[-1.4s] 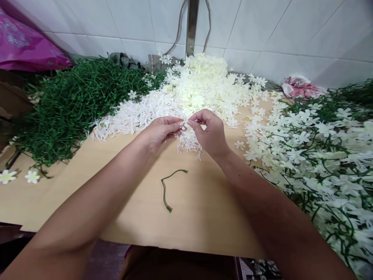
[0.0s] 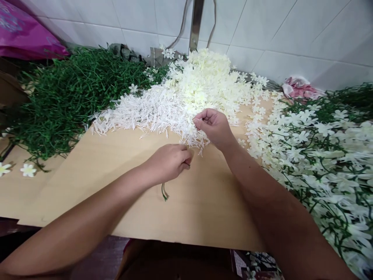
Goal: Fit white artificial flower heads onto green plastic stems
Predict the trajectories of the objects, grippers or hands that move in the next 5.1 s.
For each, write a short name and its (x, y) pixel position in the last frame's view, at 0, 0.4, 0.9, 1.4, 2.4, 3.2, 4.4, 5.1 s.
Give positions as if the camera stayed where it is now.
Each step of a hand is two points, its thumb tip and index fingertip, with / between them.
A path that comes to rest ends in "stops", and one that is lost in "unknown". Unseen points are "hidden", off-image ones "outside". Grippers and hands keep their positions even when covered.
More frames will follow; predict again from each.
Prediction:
forked green plastic stem: (163, 188) (155, 159) (155, 152) (155, 155) (159, 158) (166, 162) (157, 161) (160, 160)
white artificial flower head: (193, 121) (179, 135) (180, 134) (176, 139) (178, 137) stops
left hand: (186, 164)/(186, 166) (183, 139)/(175, 139) (180, 137)/(175, 138) (184, 140)/(174, 140) (179, 134)/(172, 144) (177, 136)/(172, 146) (176, 132)/(175, 139) (178, 135)/(175, 138)
right hand: (191, 120)/(196, 121) (178, 133)/(183, 133) (177, 131)/(183, 133) (174, 137)/(180, 138) (172, 138)/(180, 137) (174, 140)/(181, 140) (176, 136)/(184, 137) (176, 135)/(184, 137)

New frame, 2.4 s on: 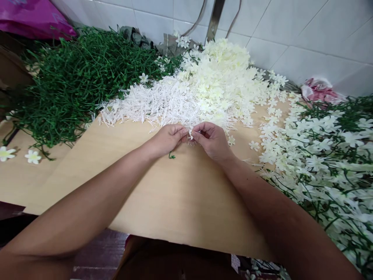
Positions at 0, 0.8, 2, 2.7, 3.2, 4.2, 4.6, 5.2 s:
forked green plastic stem: (171, 155) (177, 160) (169, 159) (171, 157) (172, 156) (172, 154) (167, 155) (169, 152)
left hand: (192, 131)/(184, 141) (189, 133)/(183, 143) (189, 129)/(187, 136) (190, 132)/(187, 134) (191, 132)/(188, 133) (192, 131)/(187, 135) (190, 134)/(188, 136) (191, 135)/(187, 139)

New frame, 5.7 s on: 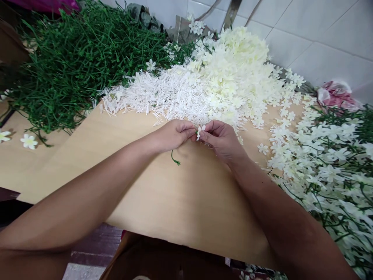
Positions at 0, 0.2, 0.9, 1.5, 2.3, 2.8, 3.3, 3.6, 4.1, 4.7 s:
forked green plastic stem: (173, 156) (176, 158) (172, 160) (185, 124) (177, 146) (177, 146) (177, 146) (177, 146) (177, 146) (172, 169)
white artificial flower head: (200, 131) (200, 133) (198, 136) (226, 123) (163, 172) (163, 172) (163, 172) (163, 172) (163, 172) (178, 182)
white artificial flower head: hidden hidden hidden hidden hidden (217, 107) (221, 113) (221, 113) (222, 117) (220, 126)
left hand: (198, 134)/(194, 141) (198, 136)/(193, 143) (199, 137)/(194, 144) (190, 102)/(189, 110) (201, 122)/(201, 123) (214, 107)/(212, 108) (219, 113)/(216, 109) (220, 114)/(217, 110) (226, 119)/(219, 112) (196, 149)/(199, 153)
right hand: (195, 136)/(204, 134) (194, 138)/(204, 136) (191, 138)/(203, 136) (225, 116)/(225, 123) (243, 103)/(243, 101) (234, 107)/(241, 108) (228, 112)/(232, 115) (230, 113)/(230, 119) (223, 116)/(228, 110) (218, 126)/(221, 124)

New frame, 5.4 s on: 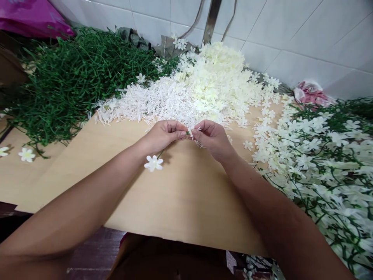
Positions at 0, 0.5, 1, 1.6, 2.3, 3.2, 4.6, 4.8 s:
forked green plastic stem: (161, 152) (174, 138) (187, 136) (185, 137) (161, 154) (185, 137) hidden hidden
white artificial flower head: (153, 163) (152, 160) (151, 158) (154, 159) (161, 164) (155, 162) hidden hidden
left hand: (192, 135)/(185, 132) (190, 138)/(185, 136) (191, 138)/(187, 136) (189, 140)/(186, 139) (192, 136)/(188, 137) (190, 136)/(183, 144) (191, 126)/(190, 137) (191, 128)/(191, 139)
right hand: (188, 131)/(194, 133) (182, 140)/(191, 139) (190, 133)/(195, 137) (185, 139)/(193, 138) (188, 136)/(195, 135) (189, 142)/(196, 139) unknown

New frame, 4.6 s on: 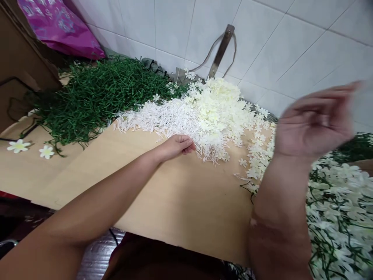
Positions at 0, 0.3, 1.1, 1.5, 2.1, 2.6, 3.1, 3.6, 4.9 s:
white artificial flower head: hidden hidden hidden (160, 98) (172, 101) (196, 134) (194, 140) stops
left hand: (198, 141)/(195, 150) (197, 142)/(196, 152) (195, 142)/(195, 149) (158, 95)/(157, 91) (170, 101)/(167, 99) (194, 136)/(193, 134) (193, 137)/(193, 136) (193, 141)/(192, 141) (197, 139)/(191, 136)

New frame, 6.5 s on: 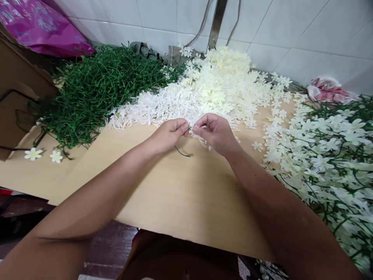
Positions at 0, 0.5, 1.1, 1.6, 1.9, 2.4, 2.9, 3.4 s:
left hand: (190, 125)/(186, 136) (190, 130)/(185, 139) (191, 132)/(185, 140) (192, 130)/(185, 137) (198, 128)/(190, 139) (197, 130)/(187, 140) (197, 131)/(185, 140) (192, 133)/(186, 142)
right hand: (188, 130)/(197, 128) (187, 135)/(195, 134) (186, 136)/(193, 136) (187, 133)/(193, 130) (191, 131)/(195, 131) (191, 132)/(194, 133) (187, 138)/(195, 136) (190, 138)/(196, 137)

